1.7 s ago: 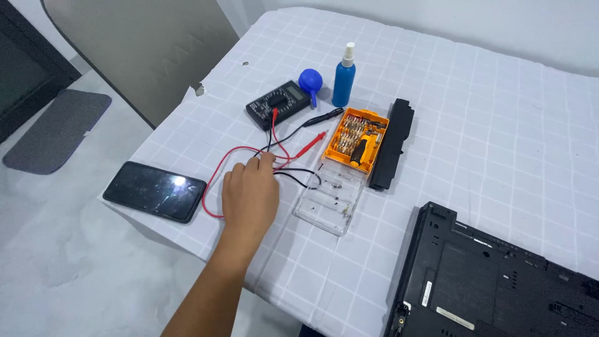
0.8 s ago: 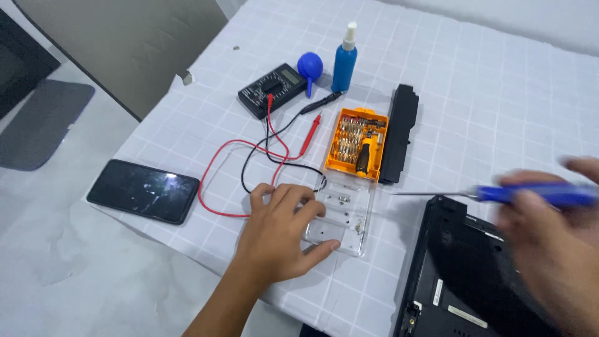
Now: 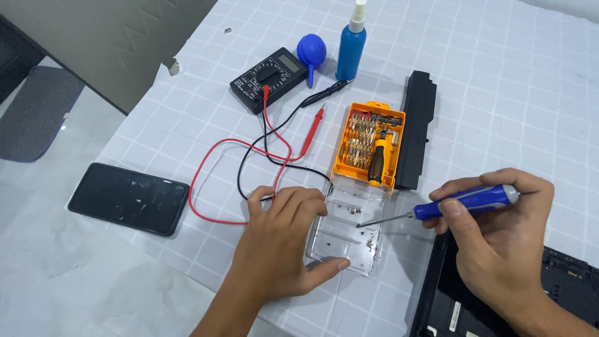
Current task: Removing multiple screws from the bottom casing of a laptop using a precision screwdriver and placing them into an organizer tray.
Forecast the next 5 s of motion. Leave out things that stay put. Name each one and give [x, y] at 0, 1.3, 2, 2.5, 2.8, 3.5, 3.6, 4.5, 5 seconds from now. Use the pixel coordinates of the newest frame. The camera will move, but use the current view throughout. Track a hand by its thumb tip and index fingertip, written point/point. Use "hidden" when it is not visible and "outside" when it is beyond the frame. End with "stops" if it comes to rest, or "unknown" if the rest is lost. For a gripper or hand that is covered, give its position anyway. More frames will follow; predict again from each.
blue and grey screwdriver: [445, 207] [451, 219] [470, 200] [498, 210] outside outside outside outside outside
orange bit case with clear lid: [360, 185] [360, 186] [360, 185] [360, 187] [364, 190] [386, 184] stops
left hand: [347, 263]/[323, 215] [346, 263]/[323, 217] [347, 264]/[324, 216] [345, 261]/[328, 207] [343, 259]/[333, 208] [340, 247]/[338, 187] [334, 241]/[330, 183] outside outside
right hand: [447, 203]/[488, 183] [456, 213]/[504, 194] [478, 199]/[539, 191] [509, 211]/[585, 203] outside outside outside outside unknown

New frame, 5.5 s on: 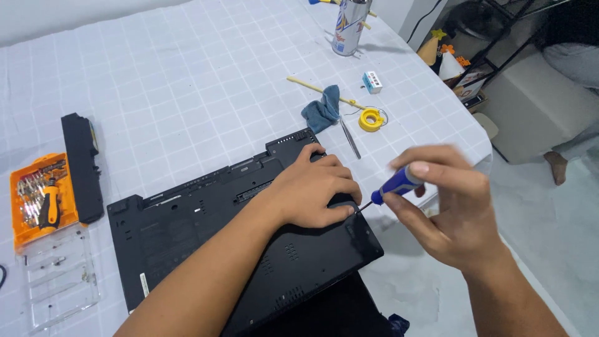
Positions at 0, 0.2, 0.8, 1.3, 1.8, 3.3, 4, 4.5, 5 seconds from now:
blue and grey screwdriver: [389, 188] [386, 194] [381, 187] [383, 187] [381, 189] [389, 188] [390, 185] [392, 185] [411, 181]
right hand: [390, 198]/[419, 166] [393, 188]/[416, 178] [385, 169]/[405, 161] [404, 173]/[399, 151] [383, 178]/[386, 159] [401, 176]/[404, 151] [415, 173]/[400, 148] [397, 175]/[421, 141] [443, 172]/[463, 143]

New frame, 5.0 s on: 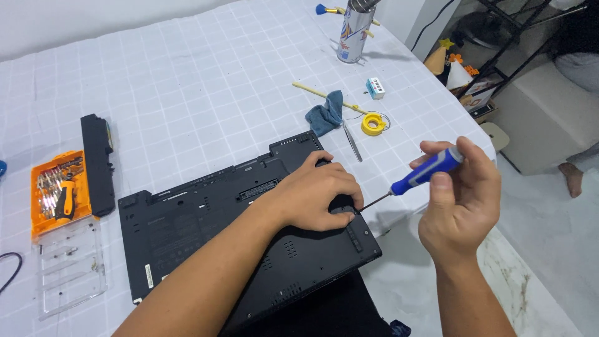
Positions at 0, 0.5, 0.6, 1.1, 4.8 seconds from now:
blue and grey screwdriver: [410, 181] [431, 186] [443, 181] [446, 184] hidden
left hand: [351, 218]/[355, 214] [359, 211]/[355, 212] [357, 206]/[353, 210] [325, 151]/[324, 142] outside
right hand: [441, 172]/[460, 144] [475, 175]/[498, 155] [488, 175]/[515, 155] [490, 181]/[509, 165] unknown

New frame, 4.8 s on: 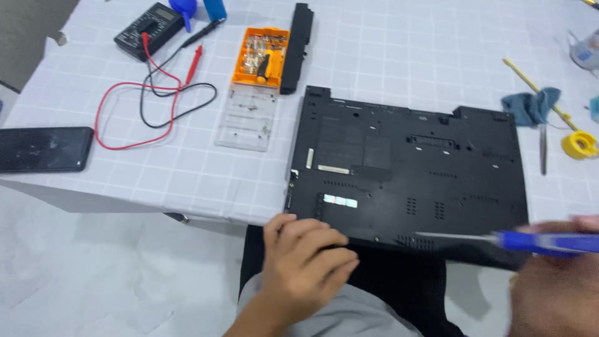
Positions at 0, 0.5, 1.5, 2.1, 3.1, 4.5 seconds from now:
blue and grey screwdriver: hidden [457, 234] [415, 247] [420, 250] [437, 238] [437, 236]
left hand: [355, 250]/[349, 255] [362, 232]/[371, 244] [368, 235]/[372, 243] [371, 236]/[372, 243] [370, 241]/[373, 243] [367, 244]/[374, 244]

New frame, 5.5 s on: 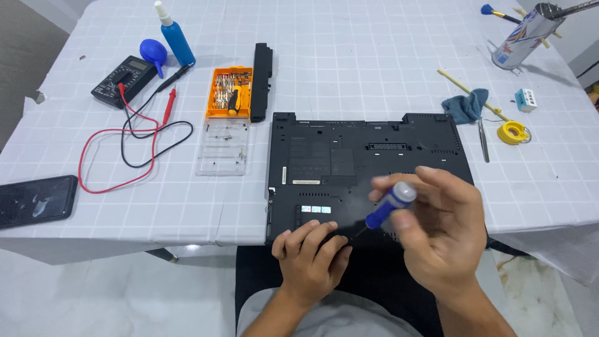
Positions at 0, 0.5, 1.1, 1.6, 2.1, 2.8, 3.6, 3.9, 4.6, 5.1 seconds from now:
blue and grey screwdriver: [381, 214] [385, 214] [386, 214] [385, 207] [383, 210] [389, 210] [385, 211] [383, 213] [376, 226] [375, 218]
left hand: [348, 245]/[342, 239] [348, 245]/[343, 241] [347, 244]/[341, 239] [323, 245]/[319, 218] [272, 208]/[261, 185] [334, 242]/[337, 228] [347, 245]/[351, 233] [347, 244]/[351, 233] [348, 244]/[352, 234] [346, 244]/[358, 220]
right hand: [396, 213]/[417, 179] [405, 210]/[420, 184] [408, 211]/[423, 185] [407, 200]/[419, 175] [401, 208]/[413, 176] [413, 204]/[423, 173] [408, 207]/[416, 175] [407, 211]/[412, 177] [391, 229]/[380, 205] [379, 213]/[384, 183]

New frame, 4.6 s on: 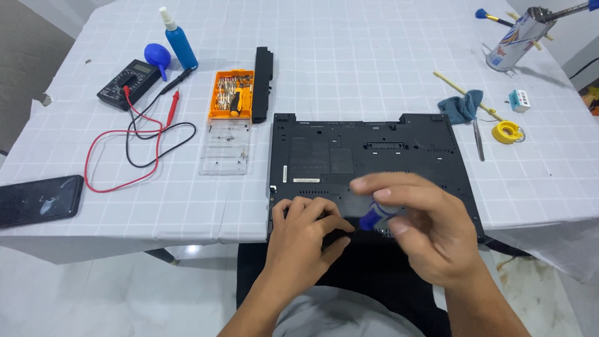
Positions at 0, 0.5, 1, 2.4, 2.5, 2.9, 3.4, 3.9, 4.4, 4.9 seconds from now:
blue and grey screwdriver: [373, 216] [373, 209] [380, 208] [568, 216] [566, 218] [554, 213] [560, 218] [571, 218] [565, 212] [577, 211]
left hand: [347, 239]/[351, 229] [346, 239]/[357, 216] [347, 241]/[356, 218] [428, 238]/[469, 239] [425, 238]/[469, 238] [420, 238]/[471, 238] [419, 234]/[466, 238] [434, 239]/[473, 237] [441, 237]/[473, 236] [455, 239]/[475, 237]
right hand: [388, 219]/[377, 195] [377, 205]/[381, 175] [391, 200]/[399, 170] outside outside [563, 212]/outside [573, 210]/outside [574, 223]/[591, 199] [582, 211]/outside [588, 213]/outside

